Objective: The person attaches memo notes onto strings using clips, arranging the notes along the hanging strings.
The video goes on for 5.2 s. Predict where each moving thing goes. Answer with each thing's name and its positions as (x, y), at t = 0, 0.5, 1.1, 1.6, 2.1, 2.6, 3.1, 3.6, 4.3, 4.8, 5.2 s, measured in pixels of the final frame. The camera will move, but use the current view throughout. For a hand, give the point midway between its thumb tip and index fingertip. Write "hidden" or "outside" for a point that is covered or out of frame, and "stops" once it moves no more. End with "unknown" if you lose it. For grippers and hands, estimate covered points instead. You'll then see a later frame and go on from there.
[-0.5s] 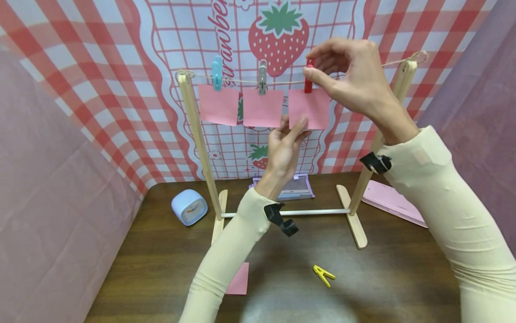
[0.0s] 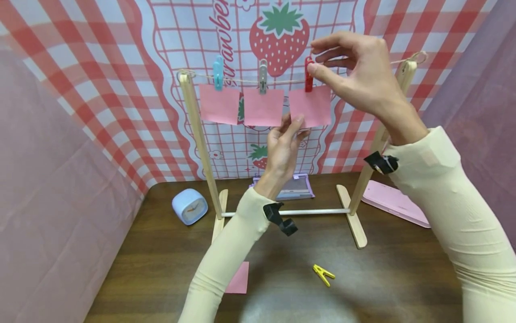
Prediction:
left hand: (298, 119) (293, 125) (280, 148) (263, 176) (252, 207) (244, 239) (239, 265) (237, 271) (236, 276) (236, 276) (239, 273)
right hand: (310, 59) (329, 70) (341, 118) (339, 162) (334, 200) (325, 229) (324, 250) (323, 268) (323, 278) (324, 276) (326, 270)

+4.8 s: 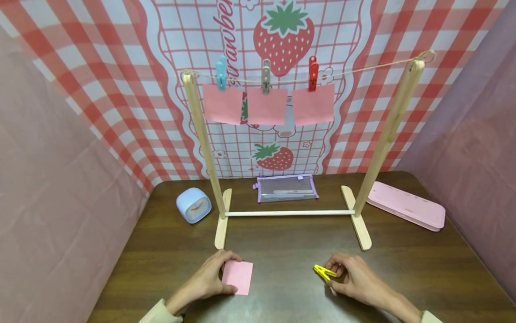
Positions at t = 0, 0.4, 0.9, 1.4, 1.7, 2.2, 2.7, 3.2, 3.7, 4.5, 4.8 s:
pink memo note: (237, 277) (239, 277) (248, 270) (252, 261) (255, 255) (264, 252) (272, 248) (281, 240) (294, 221) (323, 186) (331, 168)
yellow clothespin: (323, 273) (324, 269) (324, 263) (324, 259) (327, 256) (330, 248) (330, 236) (329, 221) (334, 202) (354, 147) (365, 121)
left hand: (239, 276) (241, 273) (246, 262) (248, 261) (251, 257) (256, 254) (263, 250) (273, 241) (286, 224) (313, 191) (321, 175)
right hand: (327, 278) (329, 272) (328, 264) (326, 260) (326, 257) (327, 249) (324, 237) (328, 224) (333, 203) (356, 151) (370, 124)

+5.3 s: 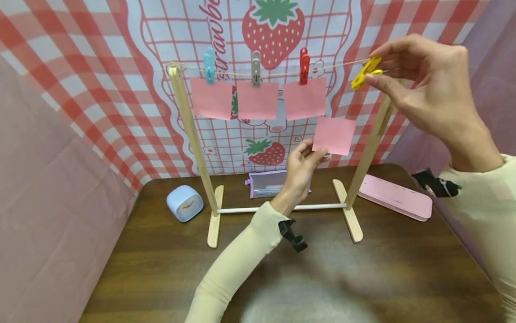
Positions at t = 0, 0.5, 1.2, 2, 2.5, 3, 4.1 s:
pink memo note: (334, 135) (345, 115) (350, 99) (355, 95) (358, 94) (353, 95) (354, 95)
yellow clothespin: (366, 73) (373, 47) (364, 51) (363, 56) (364, 56) (360, 57) (360, 58)
left hand: (324, 145) (335, 127) (339, 115) (341, 113) (342, 112) (340, 114) (315, 132)
right hand: (370, 70) (372, 34) (361, 40) (363, 47) (362, 46) (363, 40) (372, 90)

